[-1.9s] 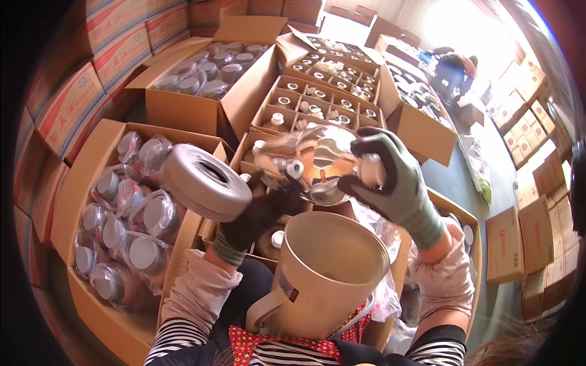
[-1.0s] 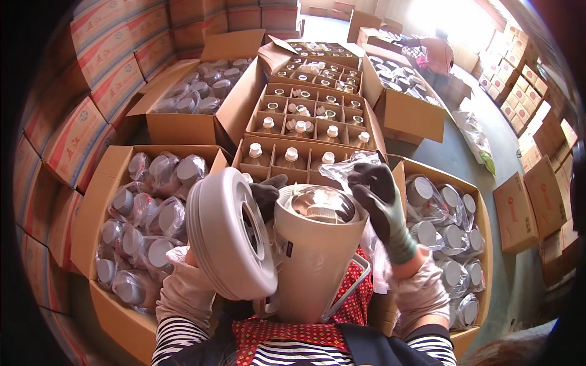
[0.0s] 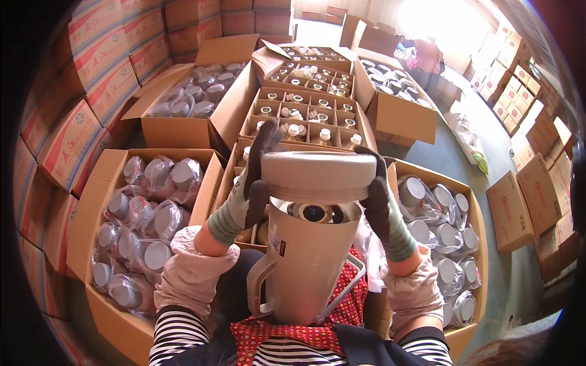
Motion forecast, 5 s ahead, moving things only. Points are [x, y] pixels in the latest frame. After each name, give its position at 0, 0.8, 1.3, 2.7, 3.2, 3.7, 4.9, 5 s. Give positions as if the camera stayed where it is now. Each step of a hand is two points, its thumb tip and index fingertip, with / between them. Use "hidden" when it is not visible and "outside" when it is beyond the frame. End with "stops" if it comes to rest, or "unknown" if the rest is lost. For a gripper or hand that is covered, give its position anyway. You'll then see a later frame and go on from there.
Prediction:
beige thermos jug: [307, 261] [303, 263] [305, 244] [291, 244] [300, 240] [307, 241] [303, 233] [300, 235]
gray round thermos base: [318, 176] [305, 198] [306, 192] [302, 202] [310, 195] [316, 194] [306, 190] [300, 190]
left hand: [261, 183]/[270, 126] [262, 198]/[278, 170] [266, 184]/[289, 177] [286, 164]/[311, 181] [271, 156]/[289, 153] [264, 193]/[291, 172] [261, 171]/[288, 183] [252, 164]/[282, 180]
right hand: [367, 177]/[359, 150] [344, 212]/[345, 181] [346, 195]/[330, 173] [312, 215]/[313, 194] [340, 207]/[335, 164] [354, 190]/[340, 176] [336, 199]/[333, 187] [319, 205]/[328, 190]

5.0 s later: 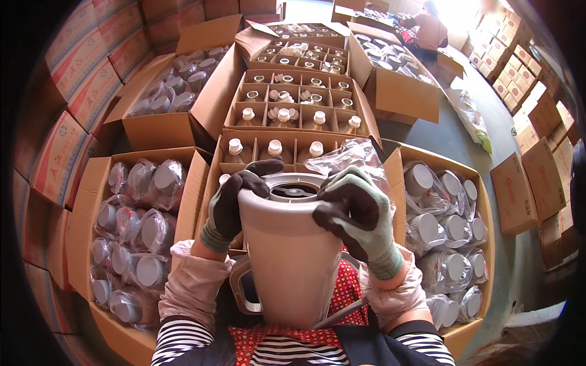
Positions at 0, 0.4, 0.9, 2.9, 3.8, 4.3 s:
beige thermos jug: [291, 258] [299, 262] [313, 303] [299, 283] [303, 265] [296, 254]
gray round thermos base: [291, 197] [300, 197] [321, 228] [302, 213] [325, 185] [293, 175]
clear printed plastic bag: [353, 160] [353, 160] [353, 160] [314, 231] [309, 233] [294, 247]
left hand: [230, 171]/[267, 187] [265, 206]/[281, 195] [281, 273]/[296, 244] [244, 239]/[237, 204] [231, 270]/[224, 250] [248, 304]/[235, 274]
right hand: [313, 220]/[324, 199] [343, 214]/[326, 193] [329, 227]/[315, 211] [381, 277]/[374, 268] [347, 303]/[343, 292] [336, 321]/[323, 315]

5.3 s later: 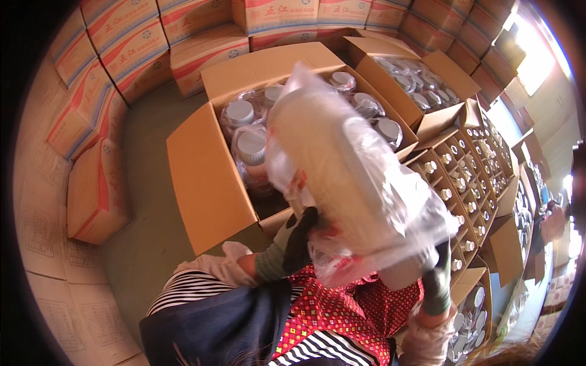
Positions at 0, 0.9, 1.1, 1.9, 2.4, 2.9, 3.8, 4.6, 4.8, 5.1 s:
beige thermos jug: [353, 178] [283, 188] [279, 187] [286, 184] stops
clear printed plastic bag: [357, 183] [281, 172] [277, 178] [301, 175] stops
pink thermos jug: [325, 159] [325, 159] [325, 159] [313, 173] [342, 130] [438, 177] [438, 272] [402, 269] [422, 281] [432, 270]
gray round thermos base: hidden hidden hidden hidden hidden hidden [495, 237] [450, 237] [477, 253] [465, 232]
clear printed plastic bag: [324, 167] [324, 167] [324, 167] [310, 182] [335, 154] [407, 207] [477, 252] [467, 263] stops
left hand: [315, 210]/[334, 207] [251, 169]/[256, 179] [286, 151]/[284, 146] [285, 173]/[283, 167] [301, 124]/[307, 117] [393, 178]/[404, 136] [429, 210]/[433, 217] [402, 226]/[412, 235] [421, 229]/[431, 243] [467, 202]/[473, 233]
right hand: [428, 266]/[429, 224] [280, 209]/[281, 178] [279, 207]/[282, 179] [351, 225]/[356, 203] [382, 204]/[376, 197] [428, 191]/[409, 182] [531, 278]/[536, 264] [487, 259]/[489, 257] [473, 260]/[478, 248] [463, 240]/[470, 235]

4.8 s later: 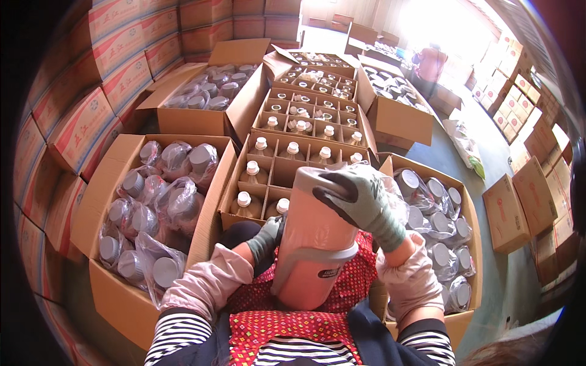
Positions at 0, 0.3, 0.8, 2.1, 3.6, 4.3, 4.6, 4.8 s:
pink thermos jug: [316, 242] [302, 234] [315, 212] [315, 212] [314, 214] [304, 207] stops
gray round thermos base: [325, 181] [301, 175] [315, 167] [249, 196] [248, 226] [290, 131] [311, 158] [314, 162]
silvery glass thermos liner: [280, 210] hidden hidden [290, 150] [312, 172] [306, 173] hidden hidden
left hand: [282, 203]/[304, 202] [288, 148]/[323, 161] [253, 141]/[290, 147] [244, 193]/[257, 187] [271, 197]/[279, 190] [255, 136]/[247, 109] [275, 163]/[282, 133] [283, 164]/[288, 140]
right hand: [323, 193]/[324, 175] [289, 192]/[298, 178] [347, 172]/[348, 141] [300, 141]/[308, 127] [333, 182]/[308, 162] [357, 120]/[327, 105] [352, 154]/[335, 140] [354, 161]/[338, 147]

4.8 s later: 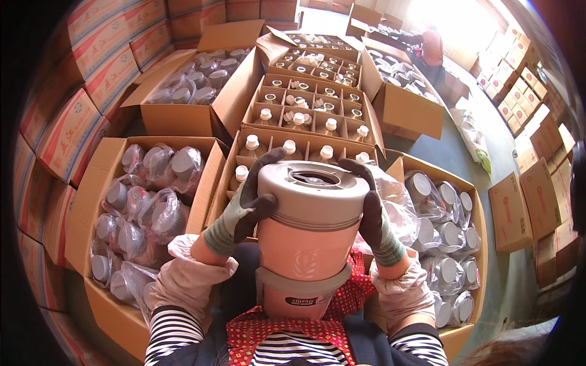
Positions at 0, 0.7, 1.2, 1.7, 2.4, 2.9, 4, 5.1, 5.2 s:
pink thermos jug: [305, 256] [306, 248] [306, 248] [309, 257] [305, 279] [290, 272] [300, 261] [320, 239] [325, 249]
gray round thermos base: [313, 188] [311, 187] [311, 187] [320, 200] [325, 235] [304, 230] [306, 205] [359, 164] [372, 178]
clear printed plastic bag: [392, 209] [392, 209] [392, 209] [392, 209] [392, 209] [392, 209] [349, 160] [344, 197] [352, 208]
left hand: [270, 199]/[279, 153] [235, 193]/[266, 156] [246, 209]/[272, 155] [257, 183]/[291, 193] [262, 230]/[289, 222] [242, 206]/[269, 209] [290, 136]/[298, 133] [270, 219]/[279, 215] [279, 222]/[287, 217]
right hand: [368, 193]/[345, 162] [376, 191]/[350, 162] [375, 177]/[348, 154] [344, 183]/[320, 177] [310, 207]/[318, 191] [299, 218]/[299, 194] [361, 189]/[364, 175] [331, 300]/[334, 290] [336, 306]/[340, 295]

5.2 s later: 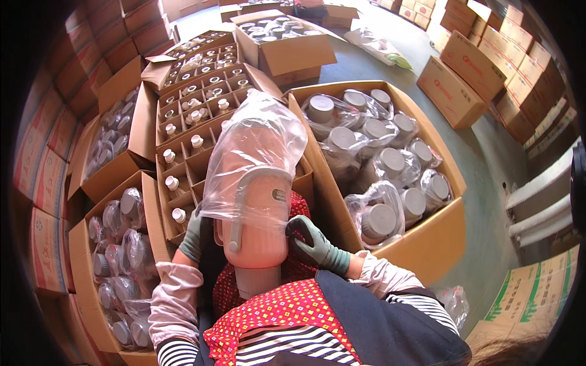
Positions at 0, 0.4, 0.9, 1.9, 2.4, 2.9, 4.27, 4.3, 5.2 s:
pink thermos jug: [256, 201] [273, 189] [389, 184] [346, 172] [346, 172] [346, 172] hidden hidden hidden
gray round thermos base: [261, 124] [272, 111] hidden hidden hidden hidden hidden hidden hidden
clear printed plastic bag: [256, 156] [268, 149] [360, 160] [345, 179] [345, 179] [345, 179] hidden hidden hidden
beige thermos jug: [342, 145] [342, 145] [338, 147] [331, 149] [330, 110] [254, 171] [225, 206] [221, 209] [206, 189]
clear plastic bag: [341, 156] [341, 156] [337, 154] [331, 151] [332, 100] [263, 166] [241, 114] [253, 118] [192, 127]
left hand: [212, 203]/[217, 196] [224, 194]/[235, 186] [343, 197]/[353, 190] [317, 199]/[323, 203] [288, 159]/[306, 171] [236, 146]/[271, 149] [188, 194]/[198, 175] [185, 198]/[195, 180] [133, 178]/[162, 155]
right hand: [291, 242]/[287, 230] [306, 270]/[319, 207] [429, 190]/[415, 156] [324, 160]/[319, 145] [348, 60]/[339, 63] [262, 311]/[232, 297] [279, 85]/[277, 65] [274, 94]/[270, 76] [224, 127]/[219, 106]

